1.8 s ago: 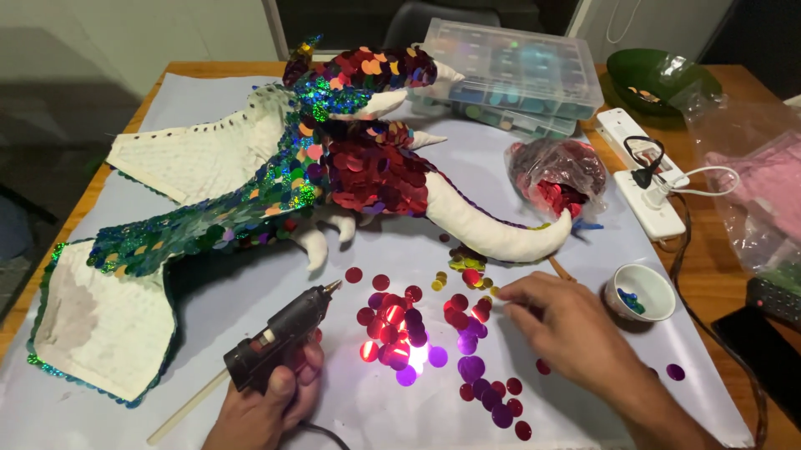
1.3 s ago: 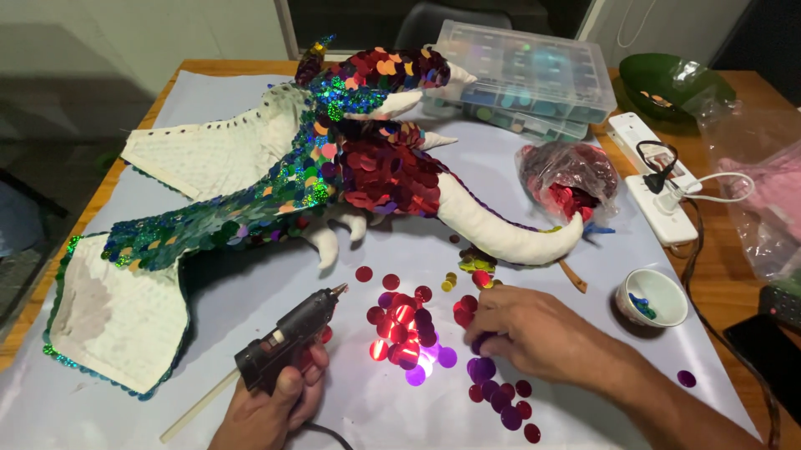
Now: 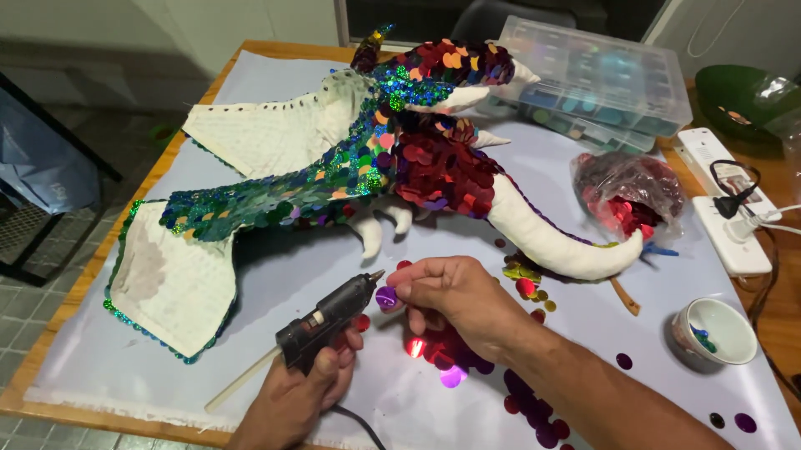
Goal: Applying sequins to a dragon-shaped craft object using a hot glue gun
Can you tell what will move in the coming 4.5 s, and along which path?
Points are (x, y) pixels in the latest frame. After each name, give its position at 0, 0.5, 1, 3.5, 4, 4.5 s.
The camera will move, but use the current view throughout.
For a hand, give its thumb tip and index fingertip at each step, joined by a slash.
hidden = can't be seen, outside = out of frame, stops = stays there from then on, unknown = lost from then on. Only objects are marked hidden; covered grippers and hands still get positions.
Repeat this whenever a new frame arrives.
black hot glue gun: (324, 321) (333, 328) (345, 332) hidden hidden (330, 333)
purple sequin: (387, 296) (399, 293) (409, 298) (503, 176) (505, 167) (499, 173)
left hand: (333, 348)/(359, 326) (343, 357)/(365, 331) (357, 360)/(374, 353) unknown
right hand: (396, 287)/(389, 290) (410, 283)/(416, 279) (416, 289)/(414, 294) (539, 182)/(510, 175) (546, 191)/(508, 165) outside

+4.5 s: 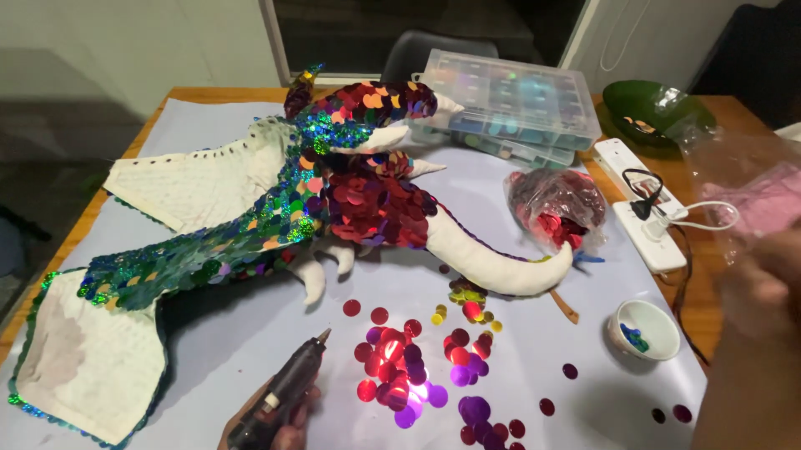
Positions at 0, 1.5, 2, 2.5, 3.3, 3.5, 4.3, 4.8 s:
black hot glue gun: (278, 396) (329, 383) (337, 393) (301, 379) (308, 383) (309, 383) (314, 381) (323, 388)
left hand: (296, 417)/(299, 370) (341, 409)/(360, 380) (217, 447)/(326, 376) (315, 403)/(339, 376) (317, 408)/(345, 379) (318, 409)/(344, 381) (325, 405)/(348, 386) (331, 413)/(352, 398)

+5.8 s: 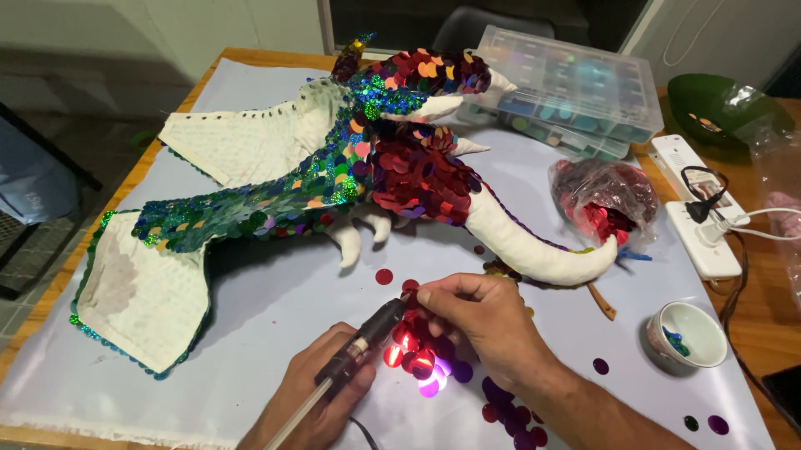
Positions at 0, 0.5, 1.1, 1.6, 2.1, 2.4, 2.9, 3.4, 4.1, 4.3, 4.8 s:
black hot glue gun: (362, 346) (365, 345) (359, 348) (361, 344) (362, 338) (358, 342) (352, 341) (353, 341) (397, 251) (386, 251) (391, 256)
red sequin: (411, 289) (412, 288) (491, 175) (480, 185) (486, 180) (479, 184) stops
left hand: (370, 365)/(374, 367) (376, 363)/(371, 371) (363, 370)/(370, 360) (370, 361)/(366, 362) (373, 353)/(370, 350) (364, 365)/(361, 353) (352, 367)/(361, 350) (355, 366)/(363, 348) (406, 264)/(413, 268) (392, 267)/(401, 262) (394, 273)/(391, 277)
right hand: (421, 293)/(415, 301) (426, 287)/(424, 301) (496, 181)/(497, 174) (484, 197)/(481, 190) (485, 201)/(479, 190) (491, 205)/(481, 187) (501, 204)/(479, 187) (507, 209)/(478, 187) (493, 232)/(476, 204) (447, 303)/(437, 287) (450, 306)/(431, 291)

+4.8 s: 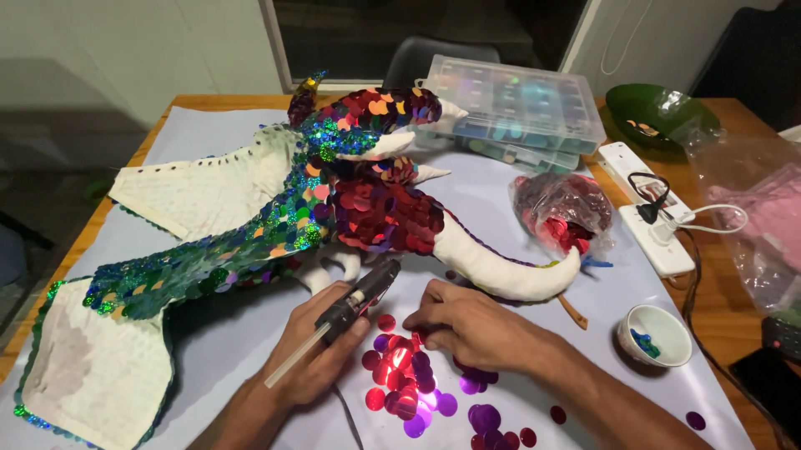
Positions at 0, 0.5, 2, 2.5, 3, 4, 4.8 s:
red sequin: (416, 335) (421, 333) (408, 265) (409, 265) (414, 259) (439, 235) (438, 234)
left hand: (363, 320)/(362, 322) (362, 321)/(359, 325) (370, 323)/(380, 316) (370, 323)/(378, 319) (375, 328)/(381, 323) (375, 324)/(374, 321) (373, 323)/(380, 317)
right hand: (426, 340)/(405, 327) (422, 339)/(419, 326) (416, 265)/(411, 276) (417, 264)/(412, 276) (425, 260)/(420, 268) (443, 244)/(442, 239) (455, 252)/(441, 235)

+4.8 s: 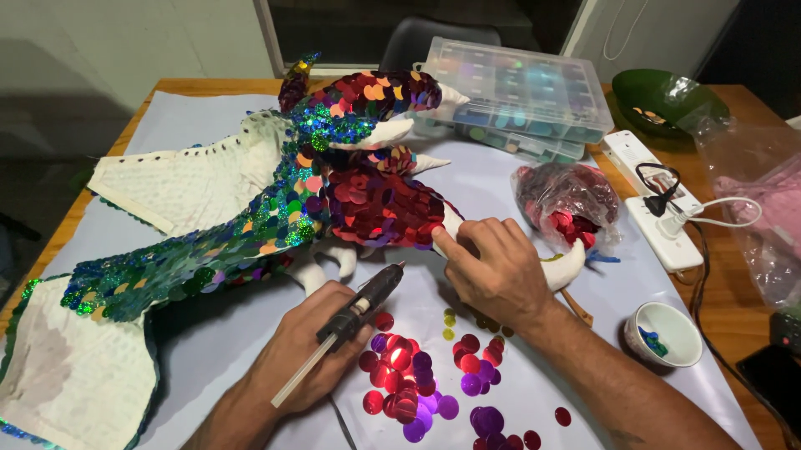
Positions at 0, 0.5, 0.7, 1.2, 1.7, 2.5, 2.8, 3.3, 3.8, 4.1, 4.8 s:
black hot glue gun: (360, 306) (360, 307) (360, 307) (355, 307) (363, 313) (384, 336) (385, 332) (388, 336) (390, 336) (389, 337) (379, 327)
red sequin: hidden hidden hidden hidden (462, 347) (441, 296) (439, 296) (435, 294) (432, 293) (433, 293) (465, 226)
left hand: (366, 328)/(374, 320) (368, 328)/(371, 322) (367, 329)/(368, 321) (361, 330)/(368, 312) (369, 335)/(368, 325) (393, 358)/(398, 326) (392, 353)/(396, 327) (393, 355)/(396, 332) (395, 355)/(396, 347) (391, 356)/(386, 357) (387, 346)/(375, 346)
right hand: (454, 249)/(439, 232) (454, 254)/(438, 230) (455, 254)/(439, 230) (467, 307)/(462, 310) (475, 351)/(466, 345) (447, 299)/(440, 290) (447, 292)/(439, 294) (450, 291)/(441, 298) (449, 290)/(441, 306) (448, 288)/(441, 304) (470, 232)/(470, 226)

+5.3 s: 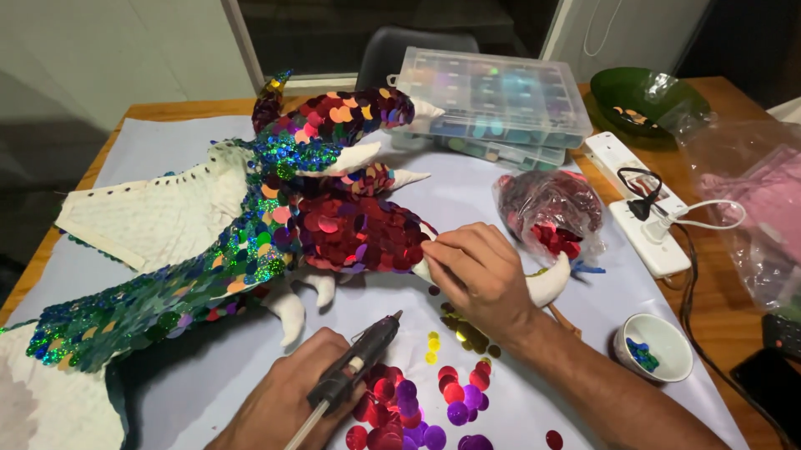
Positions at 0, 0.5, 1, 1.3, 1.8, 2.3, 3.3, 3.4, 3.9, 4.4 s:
black hot glue gun: (354, 363) (351, 361) (344, 355) (348, 359) (346, 360) (350, 370) (377, 335) (378, 331) stops
red sequin: hidden hidden hidden hidden hidden (446, 372) (431, 294) (431, 285) (430, 274) (419, 282)
left hand: (364, 382)/(358, 381) (364, 384)/(361, 373) (355, 377)/(353, 349) (358, 382)/(355, 352) (360, 380)/(365, 350) (364, 384)/(358, 359) (399, 356)/(391, 335) (400, 353)/(390, 337) (400, 357)/(388, 339) (395, 345)/(383, 345)
right hand: (424, 253)/(425, 247) (456, 250)/(428, 237) (466, 269)/(439, 257) (458, 420)/(444, 407) (453, 407)/(445, 400) (451, 379)/(433, 367) (431, 298)/(423, 294) (432, 294)/(421, 280) (435, 274)/(429, 279) (431, 284)/(424, 291)

